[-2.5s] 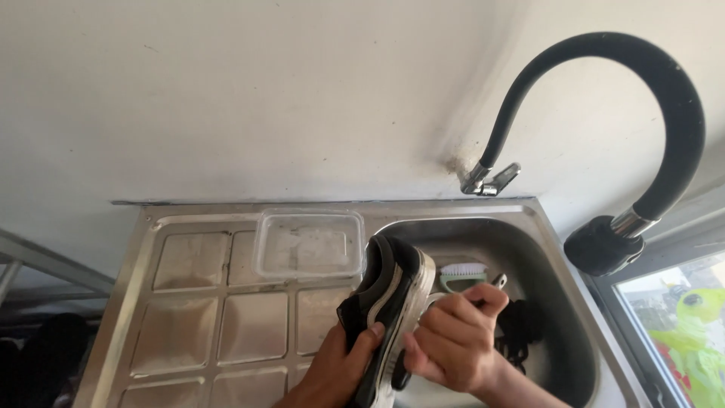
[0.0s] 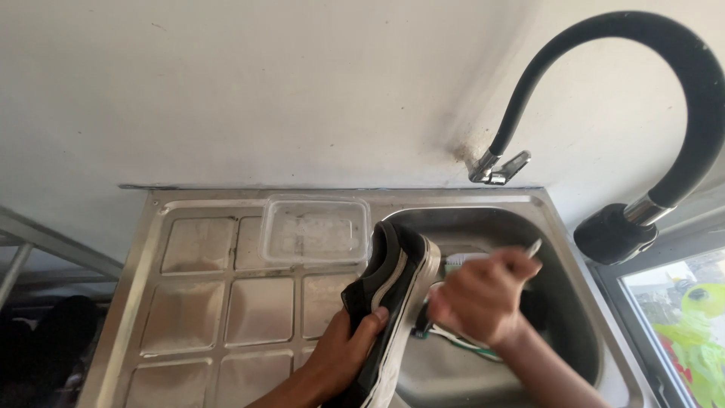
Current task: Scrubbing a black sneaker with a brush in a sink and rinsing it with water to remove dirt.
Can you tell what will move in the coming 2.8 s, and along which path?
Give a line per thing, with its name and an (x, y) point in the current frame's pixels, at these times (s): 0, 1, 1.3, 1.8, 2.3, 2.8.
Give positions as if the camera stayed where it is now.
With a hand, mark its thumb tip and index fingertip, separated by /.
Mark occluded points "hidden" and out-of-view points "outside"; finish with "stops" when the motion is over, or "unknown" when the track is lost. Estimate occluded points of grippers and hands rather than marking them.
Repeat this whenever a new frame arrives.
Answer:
black sneaker with white sole: (391, 306) (394, 310) (394, 310) (365, 306) (365, 304) (370, 302)
black long-handled brush: (476, 289) (480, 284) (471, 296) (454, 279) (428, 312) (427, 330)
left hand: (381, 308)/(387, 294) (382, 310)/(389, 302) (382, 310)/(390, 299) (355, 298)/(377, 319) (355, 293)/(382, 313) (357, 298)/(379, 303)
right hand: (502, 262)/(514, 298) (452, 276)/(461, 283) (453, 282)/(467, 293) (435, 264)/(426, 245) (413, 304)/(379, 293) (407, 359)/(375, 333)

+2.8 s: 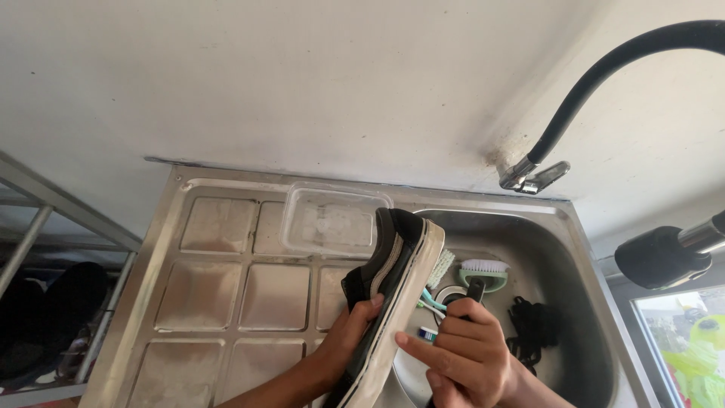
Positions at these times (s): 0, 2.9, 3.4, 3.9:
black sneaker with white sole: (391, 300) (416, 316) stops
black long-handled brush: (459, 338) (525, 279) (515, 308) (509, 319)
left hand: (379, 296)/(398, 303) (407, 311)/(412, 299) (410, 311)/(415, 303) (408, 312)/(410, 299)
right hand: (437, 365)/(403, 334) (502, 293)/(506, 305) (537, 307)/(531, 323) (465, 340)/(484, 319)

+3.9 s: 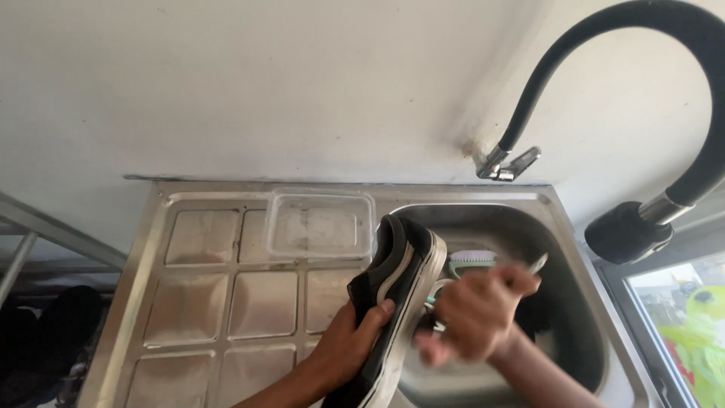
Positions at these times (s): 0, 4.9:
black long-handled brush: (481, 300) (460, 326)
left hand: (389, 303)/(393, 291) (388, 306)/(397, 319)
right hand: (438, 325)/(461, 303) (452, 340)/(462, 335)

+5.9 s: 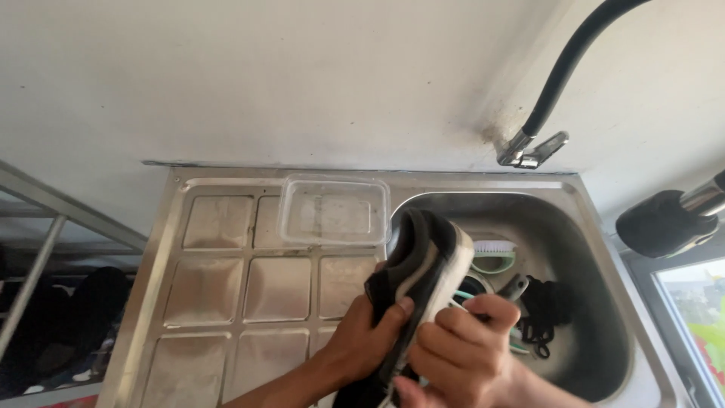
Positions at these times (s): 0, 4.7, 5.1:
black long-handled brush: (462, 338) (522, 240) (504, 249)
right hand: (414, 357)/(447, 354) (475, 238)/(489, 252) (472, 265)/(475, 278)

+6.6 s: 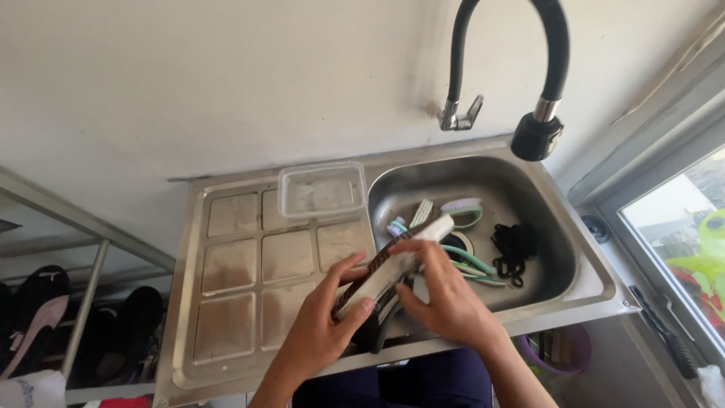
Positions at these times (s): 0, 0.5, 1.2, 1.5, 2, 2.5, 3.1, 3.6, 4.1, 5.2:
black sneaker with white sole: (391, 278) (383, 270) (378, 264) (380, 259) (384, 260) (379, 264) (383, 266) (380, 266) (384, 266) (374, 268)
black long-handled brush: (426, 283) (432, 265) (415, 284) (413, 284) (419, 267) (453, 236) (425, 269) (419, 264) (399, 278) (407, 256)
left hand: (372, 301)/(370, 263) (358, 314)/(355, 268) (335, 289)/(351, 275) (356, 317)/(363, 271) (344, 307)/(364, 278) (344, 309)/(353, 270) (344, 311)/(354, 273) (343, 318)/(356, 275) (351, 324)/(353, 277) (347, 322)/(352, 278)
right hand: (407, 283)/(399, 256) (415, 266)/(407, 241) (405, 285)/(405, 276) (404, 282)/(396, 271) (404, 261)/(417, 266) (426, 241)/(435, 252) (397, 265)/(410, 281) (394, 260)/(403, 276) (371, 272)/(393, 284) (373, 263)/(388, 282)

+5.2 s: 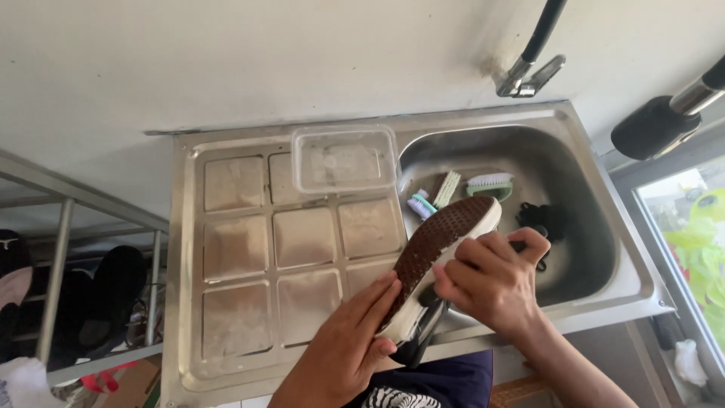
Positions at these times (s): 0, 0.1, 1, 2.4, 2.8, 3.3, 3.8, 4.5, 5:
black sneaker with white sole: (428, 278) (437, 274) (431, 274) (431, 273) (437, 276) (441, 272) (439, 275) (438, 274) (440, 268)
black long-handled brush: (473, 270) (458, 302) (467, 281) (479, 262) (523, 271) (546, 284) (543, 271) (485, 281) (479, 281)
left hand: (398, 343)/(399, 285) (399, 343)/(400, 285) (396, 338)/(399, 286) (395, 338)/(396, 286) (395, 337)/(396, 284) (398, 333)/(399, 281) (397, 332)/(399, 281) (390, 328)/(395, 281) (391, 325)/(396, 280)
right hand: (430, 274)/(447, 297) (426, 285)/(443, 307) (425, 271)/(448, 296) (443, 260)/(438, 277) (510, 276)/(508, 270) (553, 285)/(546, 291) (554, 263)/(531, 268) (489, 267)/(488, 275) (491, 265)/(480, 272)

